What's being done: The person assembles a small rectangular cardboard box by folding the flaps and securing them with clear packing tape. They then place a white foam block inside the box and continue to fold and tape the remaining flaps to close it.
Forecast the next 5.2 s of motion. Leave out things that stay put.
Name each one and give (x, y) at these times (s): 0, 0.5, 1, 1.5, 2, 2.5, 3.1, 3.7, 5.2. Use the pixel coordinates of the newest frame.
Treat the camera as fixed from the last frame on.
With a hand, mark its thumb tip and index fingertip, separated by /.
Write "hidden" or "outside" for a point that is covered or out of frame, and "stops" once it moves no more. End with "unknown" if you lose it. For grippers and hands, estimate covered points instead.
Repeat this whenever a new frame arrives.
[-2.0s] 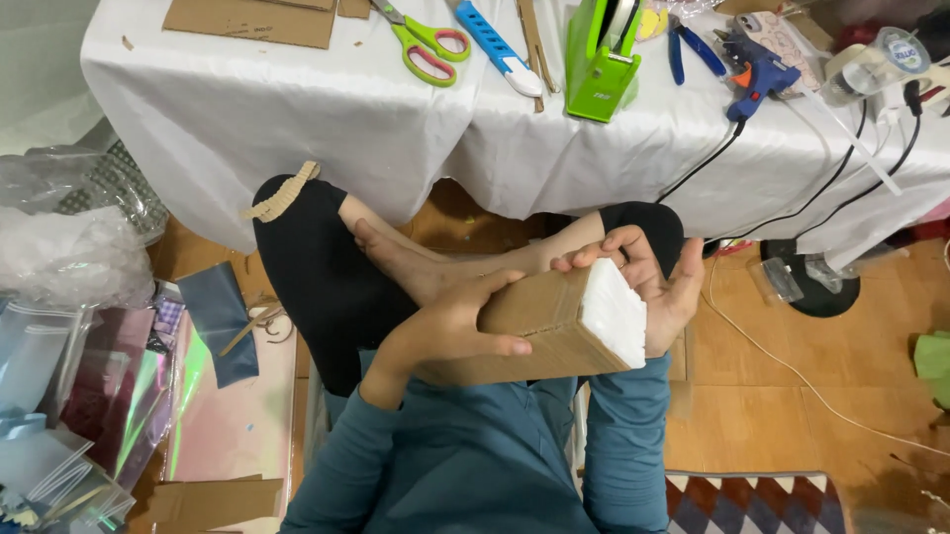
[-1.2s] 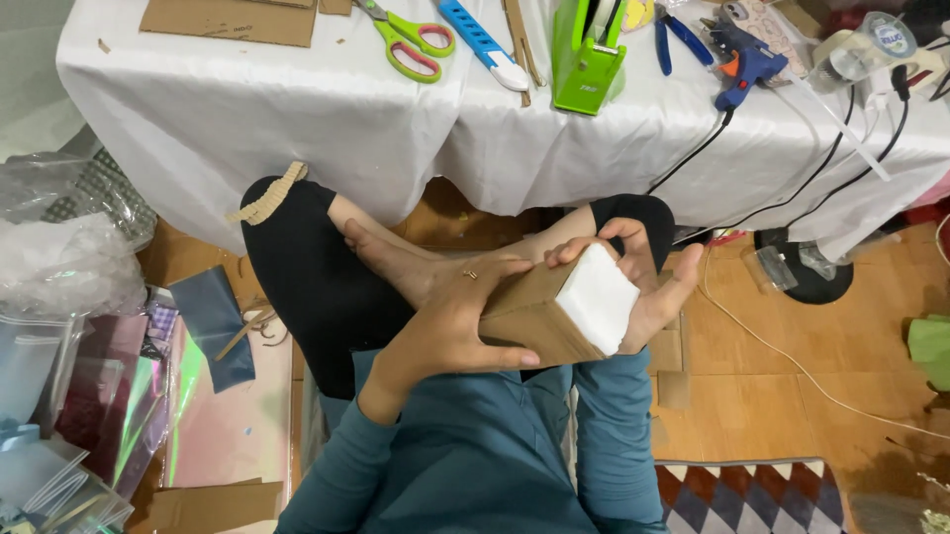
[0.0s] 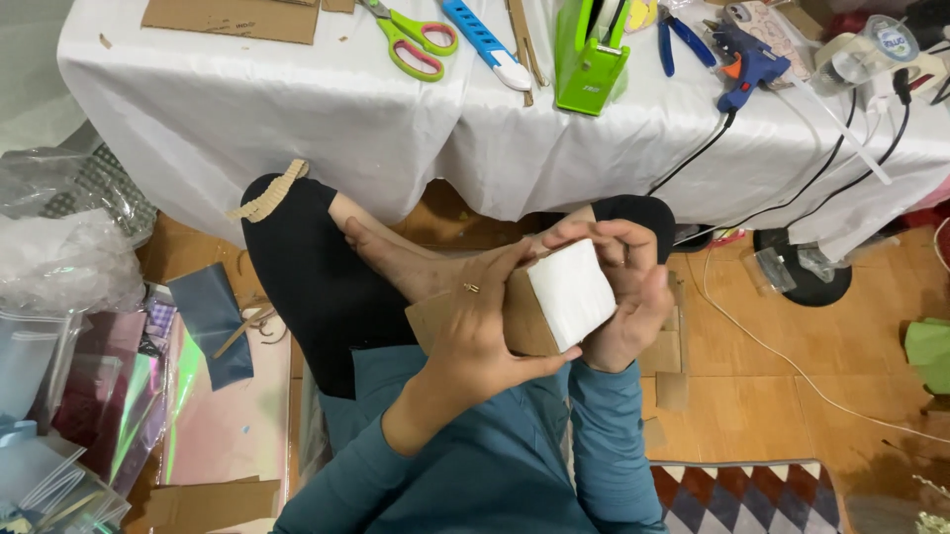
cardboard box with white foam insert: (522, 307) (490, 285) (510, 300) (510, 303) (515, 306) (520, 315) (514, 292) (520, 272) (511, 287)
left hand: (581, 352)/(532, 245) (536, 307)/(484, 234) (523, 377)/(510, 231) (517, 367)/(506, 253) (519, 369)/(512, 257) (523, 375)/(520, 261) (531, 353)/(497, 238) (534, 319)/(500, 236) (549, 331)/(491, 234)
right hand: (669, 271)/(601, 221) (498, 324)/(576, 207) (513, 358)/(578, 214) (515, 371)/(534, 249) (519, 370)/(539, 261) (526, 376)/(546, 263) (534, 344)/(557, 222) (542, 294)/(586, 206) (492, 367)/(550, 220)

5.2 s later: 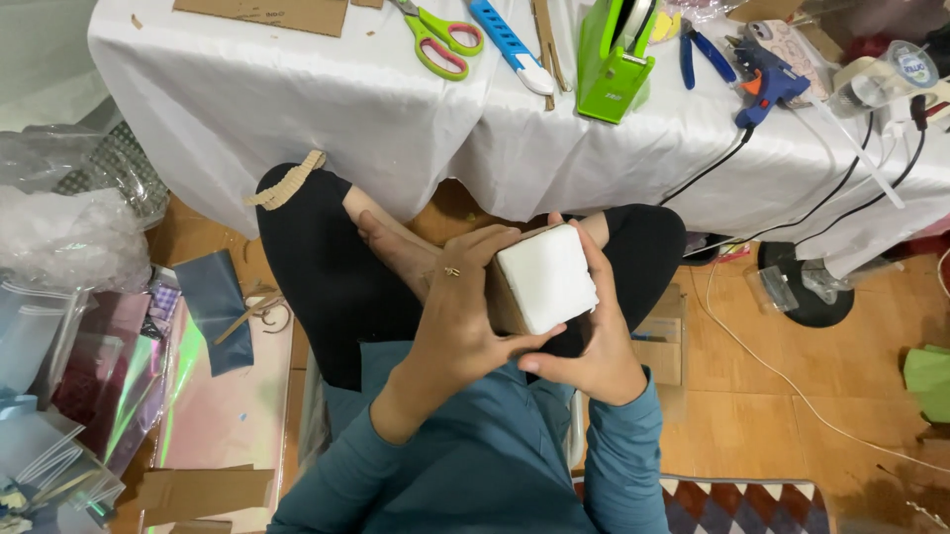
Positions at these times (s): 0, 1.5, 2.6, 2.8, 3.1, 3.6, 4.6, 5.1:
cardboard box with white foam insert: (531, 286) (493, 298) (486, 284) (459, 256) (491, 249) (566, 248) (597, 240) (630, 274)
left hand: (566, 332)/(515, 233) (542, 358)/(500, 235) (526, 337)/(442, 217) (461, 293)/(398, 221) (429, 273)/(442, 221) (455, 257)/(366, 177) (507, 301)/(455, 202) (563, 355)/(557, 275)
right hand: (508, 364)/(574, 222) (578, 374)/(551, 287) (591, 353)/(610, 226) (550, 327)/(592, 225) (595, 296)/(644, 212) (678, 269)/(674, 234) (715, 261)/(694, 236) (740, 269)/(709, 245)

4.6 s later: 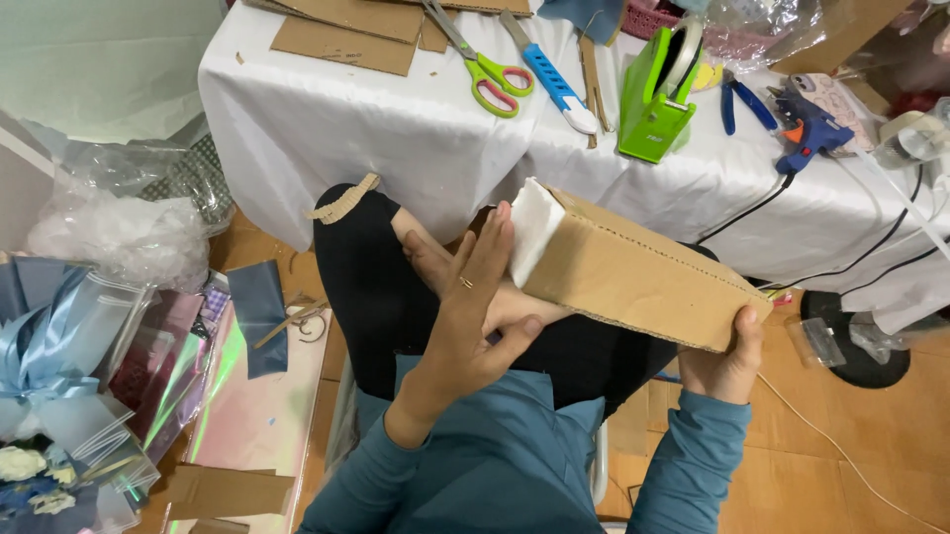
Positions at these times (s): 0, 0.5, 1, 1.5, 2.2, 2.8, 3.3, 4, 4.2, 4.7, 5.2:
cardboard box with white foam insert: (638, 270) (669, 304) (639, 352) (629, 354) (615, 336) (639, 333) (680, 333) (698, 355) (694, 353) (695, 348) (584, 302)
left hand: (550, 320)/(511, 225) (603, 372)/(602, 296) (618, 427)/(627, 327) (635, 420)/(642, 328) (603, 374)/(605, 286) (596, 399)/(592, 276) (583, 370)/(565, 248) (595, 408)/(590, 275) (601, 412)/(594, 275) (592, 395)/(583, 279) (500, 281)/(466, 216)
right hand: (754, 299)/(733, 274) (780, 309)/(748, 285) (728, 321)/(686, 295) (696, 314)/(648, 303) (682, 315)/(642, 308) (736, 344)/(705, 305) (791, 377)/(788, 304) (782, 375)/(773, 310) (761, 368)/(759, 306) (780, 376)/(783, 304) (765, 348)/(758, 291)

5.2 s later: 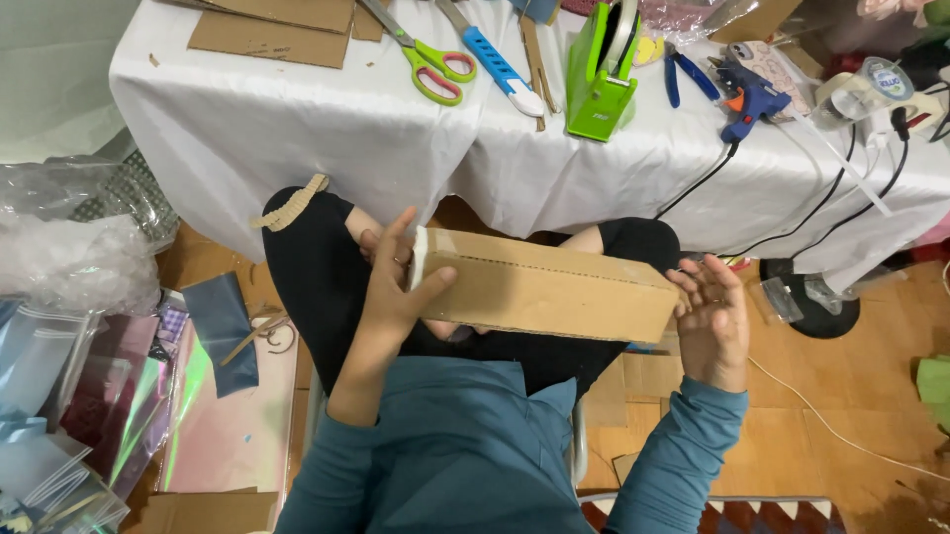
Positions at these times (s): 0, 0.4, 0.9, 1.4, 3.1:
cardboard box with white foam insert: (543, 286) (522, 271) (490, 272) (464, 212) hidden
corrugated cardboard scrap strip: (292, 205) (292, 205) (292, 205) (292, 205) (770, 284)
left hand: (455, 273)/(415, 209) (397, 245)/(381, 218) (351, 240)/(360, 238) (398, 264)/(462, 219) unknown
right hand: (721, 314)/(711, 258) (664, 308)/(654, 279) (614, 322)/(615, 299) (565, 301)/(564, 291) (804, 277)/(830, 257)

